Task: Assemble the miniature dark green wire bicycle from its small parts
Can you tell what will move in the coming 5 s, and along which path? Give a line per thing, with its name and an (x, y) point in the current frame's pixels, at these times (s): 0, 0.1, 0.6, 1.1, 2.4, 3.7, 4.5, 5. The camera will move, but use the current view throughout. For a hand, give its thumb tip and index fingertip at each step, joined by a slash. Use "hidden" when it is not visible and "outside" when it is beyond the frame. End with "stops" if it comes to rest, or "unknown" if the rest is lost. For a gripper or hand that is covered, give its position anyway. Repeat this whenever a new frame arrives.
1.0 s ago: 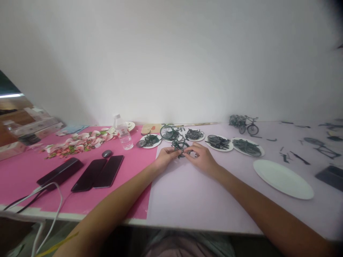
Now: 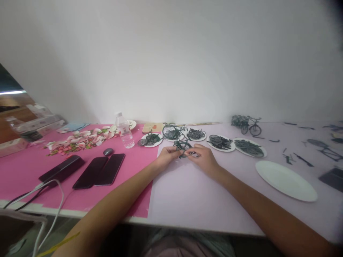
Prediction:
right hand: (187, 152)/(186, 153) (187, 153)/(186, 153) (187, 153)/(186, 154) (188, 153)/(186, 153) (188, 151)/(189, 151) (188, 153)/(190, 154) (198, 141)/(200, 147) (189, 146)/(200, 146)

